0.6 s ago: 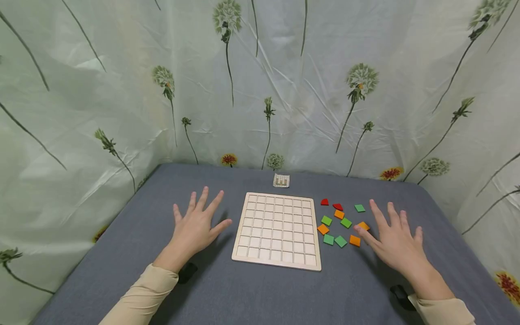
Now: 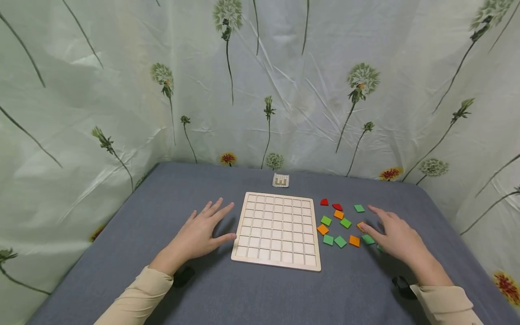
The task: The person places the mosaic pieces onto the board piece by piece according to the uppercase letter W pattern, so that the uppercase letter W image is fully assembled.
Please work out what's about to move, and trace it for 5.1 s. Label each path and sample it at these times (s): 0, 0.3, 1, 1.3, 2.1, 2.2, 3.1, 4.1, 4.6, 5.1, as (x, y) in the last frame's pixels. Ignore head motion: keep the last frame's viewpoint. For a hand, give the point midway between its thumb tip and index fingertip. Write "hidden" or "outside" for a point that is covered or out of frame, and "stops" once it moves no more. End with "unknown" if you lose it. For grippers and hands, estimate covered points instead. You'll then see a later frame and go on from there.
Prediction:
lime green square tile: (346, 223) (346, 223) (346, 223) (346, 223) (345, 221) (345, 220) (344, 212) (308, 212) (300, 216) (299, 217)
left hand: (231, 221) (235, 233) (236, 245) stops
right hand: (364, 217) (363, 222) (350, 227) (349, 226) (347, 225) (347, 225) (346, 217) (308, 215) (301, 219) (300, 220)

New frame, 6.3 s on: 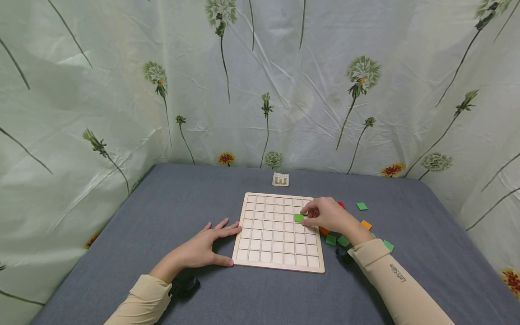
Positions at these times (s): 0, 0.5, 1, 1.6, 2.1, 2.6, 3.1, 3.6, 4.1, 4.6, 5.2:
right hand: (299, 222) (299, 221) (307, 215) (336, 205) (355, 206) (345, 216) stops

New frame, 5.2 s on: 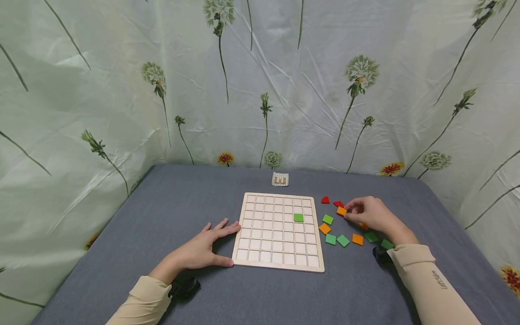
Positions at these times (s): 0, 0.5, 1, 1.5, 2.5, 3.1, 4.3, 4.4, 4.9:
orange square tile: (341, 211) (338, 211) (325, 214) (313, 221) (300, 226) stops
right hand: (345, 216) (340, 216) (328, 219) (315, 226) (303, 229) (302, 229) (300, 228) (301, 229) (310, 228)

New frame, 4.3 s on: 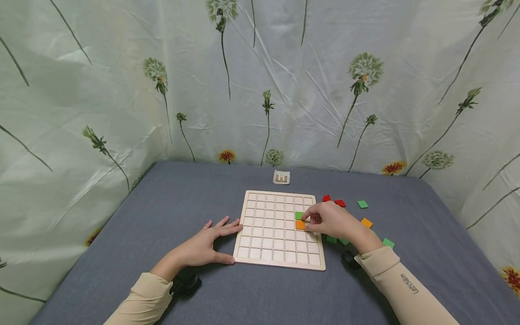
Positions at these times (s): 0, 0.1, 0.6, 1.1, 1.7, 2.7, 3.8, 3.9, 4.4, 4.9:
mint green square tile: (331, 239) (331, 239) (331, 239) (331, 239) (331, 239) (331, 238) (331, 237) (331, 236) (326, 233) (317, 231)
right hand: (302, 227) (302, 227) (312, 226) (325, 232) (331, 241) (332, 243) (332, 241) (332, 240) (328, 237) (319, 235)

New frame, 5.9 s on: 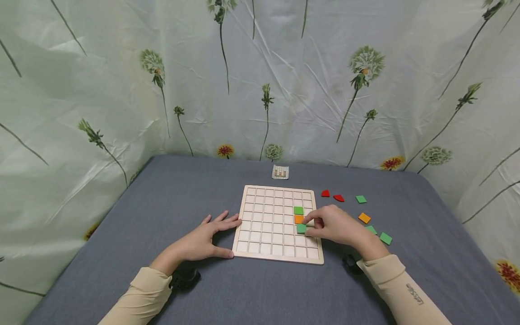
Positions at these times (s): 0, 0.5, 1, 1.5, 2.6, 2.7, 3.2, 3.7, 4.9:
right hand: (303, 232) (302, 232) (301, 233) (301, 233) (309, 223) (313, 220) (335, 205) (340, 200) (339, 201)

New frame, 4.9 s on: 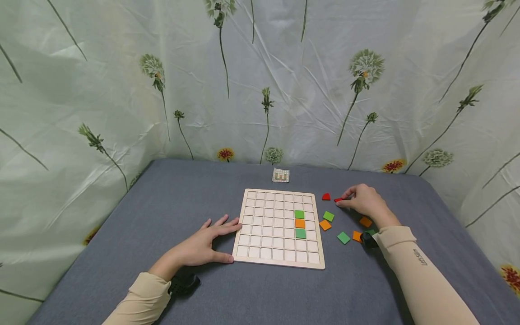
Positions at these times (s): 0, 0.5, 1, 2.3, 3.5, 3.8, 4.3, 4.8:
red quarter-circle tile: (339, 200) (339, 199) (341, 201) (341, 201) (333, 202) (328, 206) (321, 216) (318, 227)
right hand: (340, 204) (340, 203) (340, 203) (340, 202) (332, 205) (326, 210) (319, 219) (315, 232)

